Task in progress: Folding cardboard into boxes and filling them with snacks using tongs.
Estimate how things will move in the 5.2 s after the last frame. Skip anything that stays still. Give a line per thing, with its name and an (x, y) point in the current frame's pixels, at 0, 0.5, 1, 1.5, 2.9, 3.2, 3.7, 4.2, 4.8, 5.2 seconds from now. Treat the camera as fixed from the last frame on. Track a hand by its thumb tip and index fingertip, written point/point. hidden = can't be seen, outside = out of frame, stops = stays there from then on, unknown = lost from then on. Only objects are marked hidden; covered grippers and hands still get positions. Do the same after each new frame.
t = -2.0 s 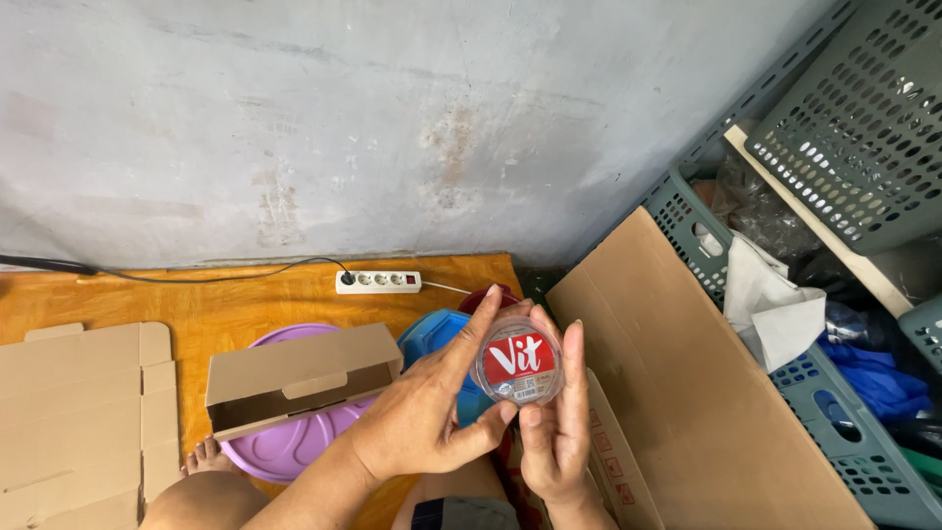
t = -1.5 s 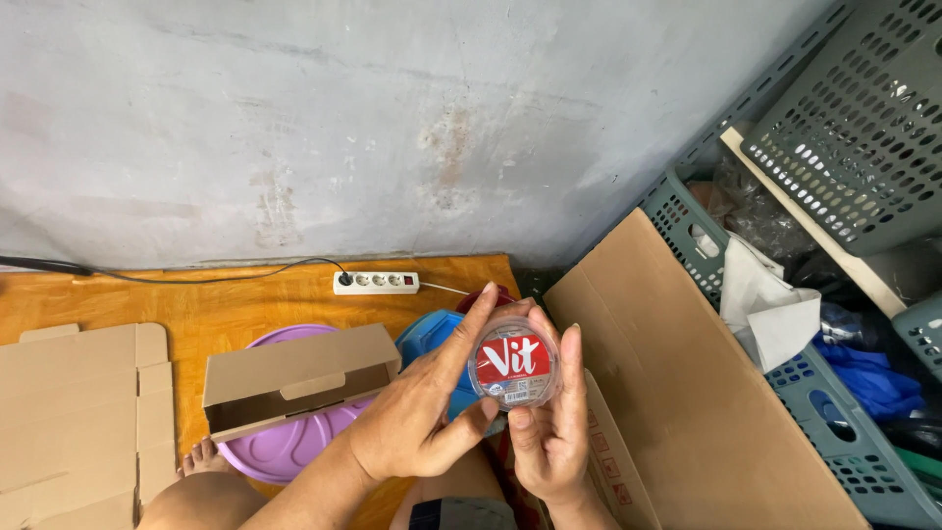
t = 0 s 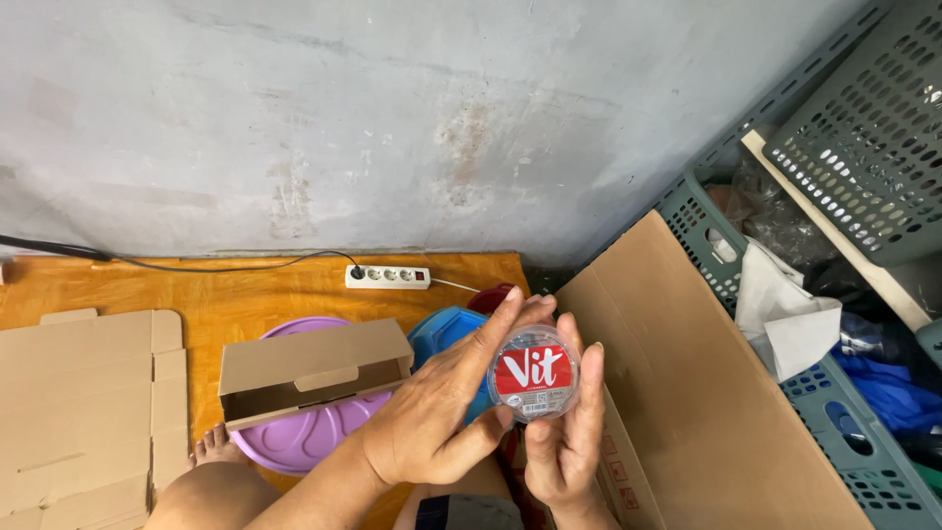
sealed Vit water cup: (531, 372) (543, 373) (541, 359) (538, 357) (507, 369) (495, 377) (494, 375) (484, 376) (471, 362) (470, 360)
left hand: (496, 424)/(517, 297) (513, 412)/(529, 311) (523, 402)/(523, 299) (520, 394)/(522, 300) (519, 371)/(530, 346) (508, 365)/(519, 344) (492, 359)/(514, 335) (479, 353)/(496, 333) (468, 337)/(480, 303) (467, 349)/(479, 315)
right hand: (536, 421)/(590, 351) (535, 420)/(602, 344) (541, 403)/(595, 326) (535, 390)/(588, 320) (537, 368)/(534, 347) (526, 363)/(525, 342) (529, 357)/(516, 335) (514, 353)/(506, 334) (488, 359)/(511, 301) (478, 362)/(503, 309)

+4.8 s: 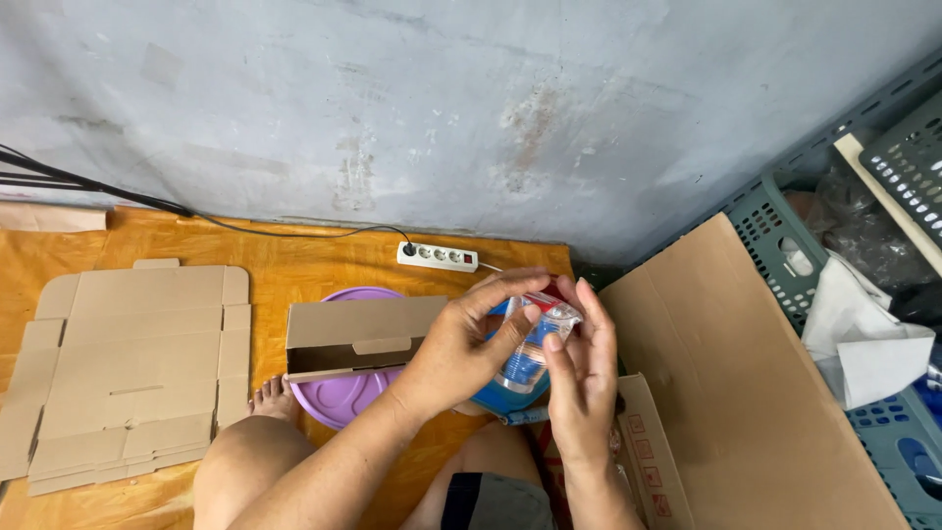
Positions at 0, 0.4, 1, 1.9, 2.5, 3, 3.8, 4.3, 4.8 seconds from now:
sealed Vit water cup: (533, 343) (532, 341) (531, 348) (529, 352) (518, 322) (474, 364) (404, 338) stops
left hand: (535, 318)/(549, 286) (532, 329)/(547, 298) (536, 326)/(555, 301) (538, 333)/(554, 303) (510, 309)/(523, 284) (405, 356)/(393, 302) (368, 329)/(376, 322) (374, 334)/(378, 326) (372, 335)/(377, 330)
right hand: (549, 342)/(577, 288) (539, 344)/(568, 295) (565, 336)/(555, 307) (562, 331)/(550, 314) (488, 346)/(540, 284) (459, 371)/(478, 348) (402, 355)/(402, 316) (407, 352)/(410, 331) (392, 357)/(409, 328)

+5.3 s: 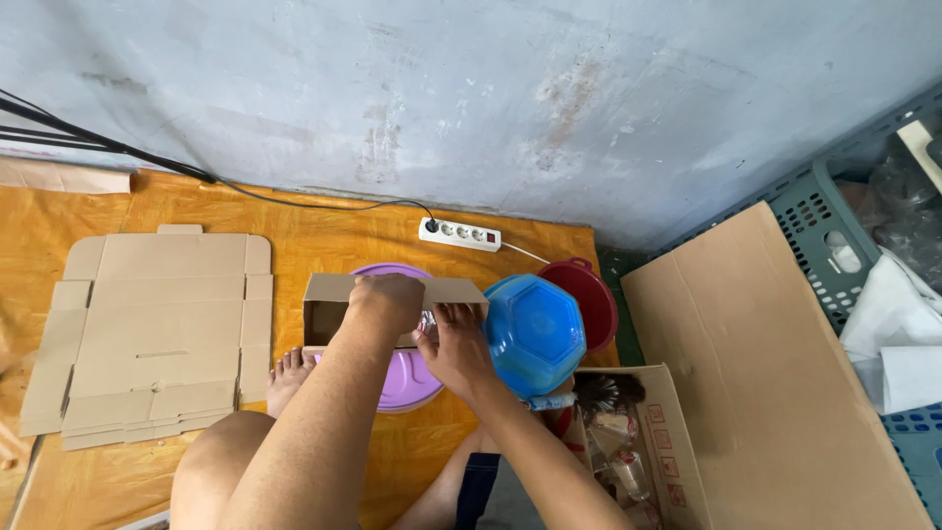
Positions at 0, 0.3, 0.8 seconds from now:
small folded cardboard box: (395, 311) (392, 308) (418, 319)
left hand: (397, 309)/(401, 308) (419, 314)/(419, 292) (419, 287)/(413, 243)
right hand: (413, 335)/(432, 306) (451, 393)/(450, 385) (453, 463)/(467, 432)

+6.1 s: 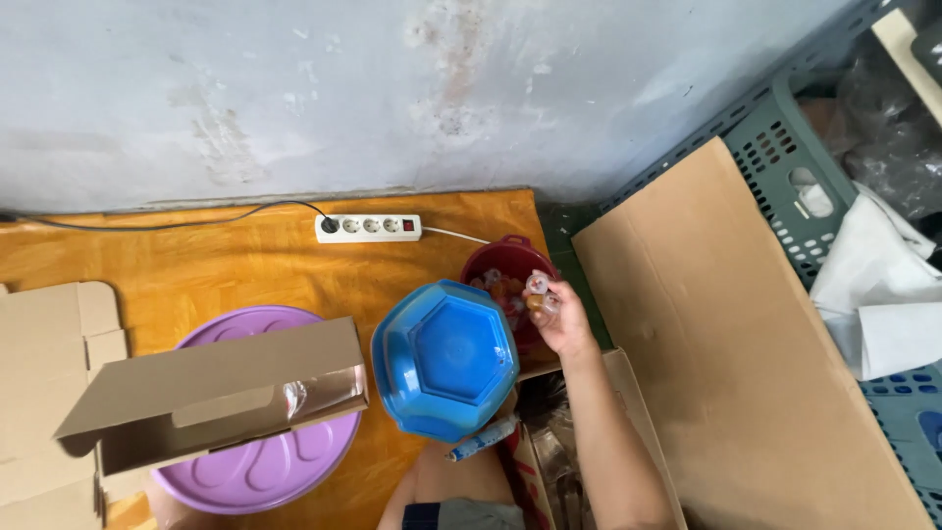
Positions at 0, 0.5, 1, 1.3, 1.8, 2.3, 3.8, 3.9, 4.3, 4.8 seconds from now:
small folded cardboard box: (218, 396) (264, 339) (297, 327) (304, 328) (287, 345) (269, 373) (258, 375) stops
handful of small jelly cups: (539, 296) (417, 365) (373, 319) hidden hidden hidden hidden hidden hidden hidden
feather duster with blue handle: (527, 408) (527, 408) (527, 408) (527, 408) (527, 408) (527, 408) (527, 408) (527, 408) (552, 406) (595, 400)
right hand: (549, 279)/(538, 272) (400, 391)/(371, 379) (352, 337)/(338, 340) (354, 348)/(338, 350) (364, 515)/(357, 507) (439, 497)/(453, 459) (599, 485)/(591, 473) (584, 474)/(584, 458) (547, 392)/(541, 402) (572, 403)/(575, 401)

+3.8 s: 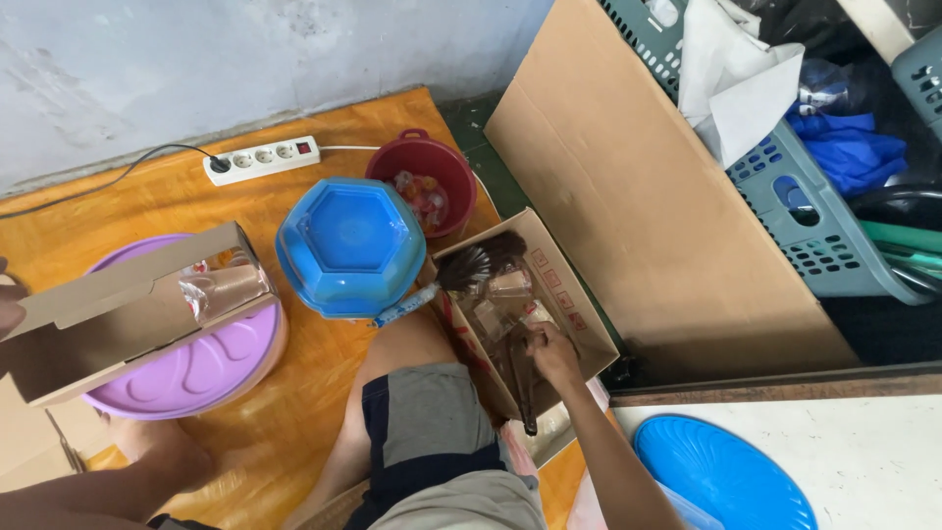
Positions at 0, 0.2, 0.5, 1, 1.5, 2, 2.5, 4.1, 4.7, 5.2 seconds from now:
feather duster with blue handle: (461, 274) (461, 274) (469, 275) (498, 260) (495, 267) (505, 266) stops
small clear zip bag: hidden hidden hidden hidden hidden hidden hidden hidden (573, 431) (582, 347)
right hand: (537, 338)/(531, 332) (521, 332)/(521, 320) (473, 272)/(472, 284) (495, 273)/(498, 272) (518, 263)/(511, 271) (589, 296)/(586, 290) (623, 396)/(623, 399) (541, 447)/(544, 447) (587, 431)/(589, 430) (592, 346)/(583, 331)

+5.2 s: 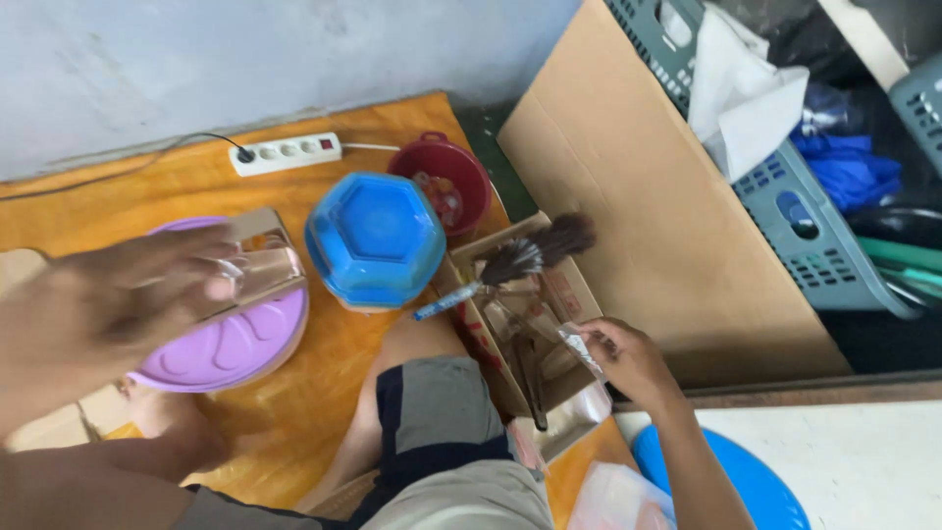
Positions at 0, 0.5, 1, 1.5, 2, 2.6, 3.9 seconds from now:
small clear zip bag: (580, 347) (314, 263) (257, 209) (234, 165) (276, 242) (296, 199) (288, 207)
left hand: (218, 300)/(219, 237) (301, 251)/(301, 245) (211, 166)/(216, 154) (144, 113)/(157, 120) (244, 183)/(256, 182) (282, 203)/(258, 192) (264, 177)/(268, 163)
right hand: (590, 346)/(581, 332) (372, 232)/(360, 213) (356, 192)/(332, 195) (256, 292)/(259, 288) (360, 181)/(340, 168) (338, 203)/(342, 195) (391, 172)/(390, 169)

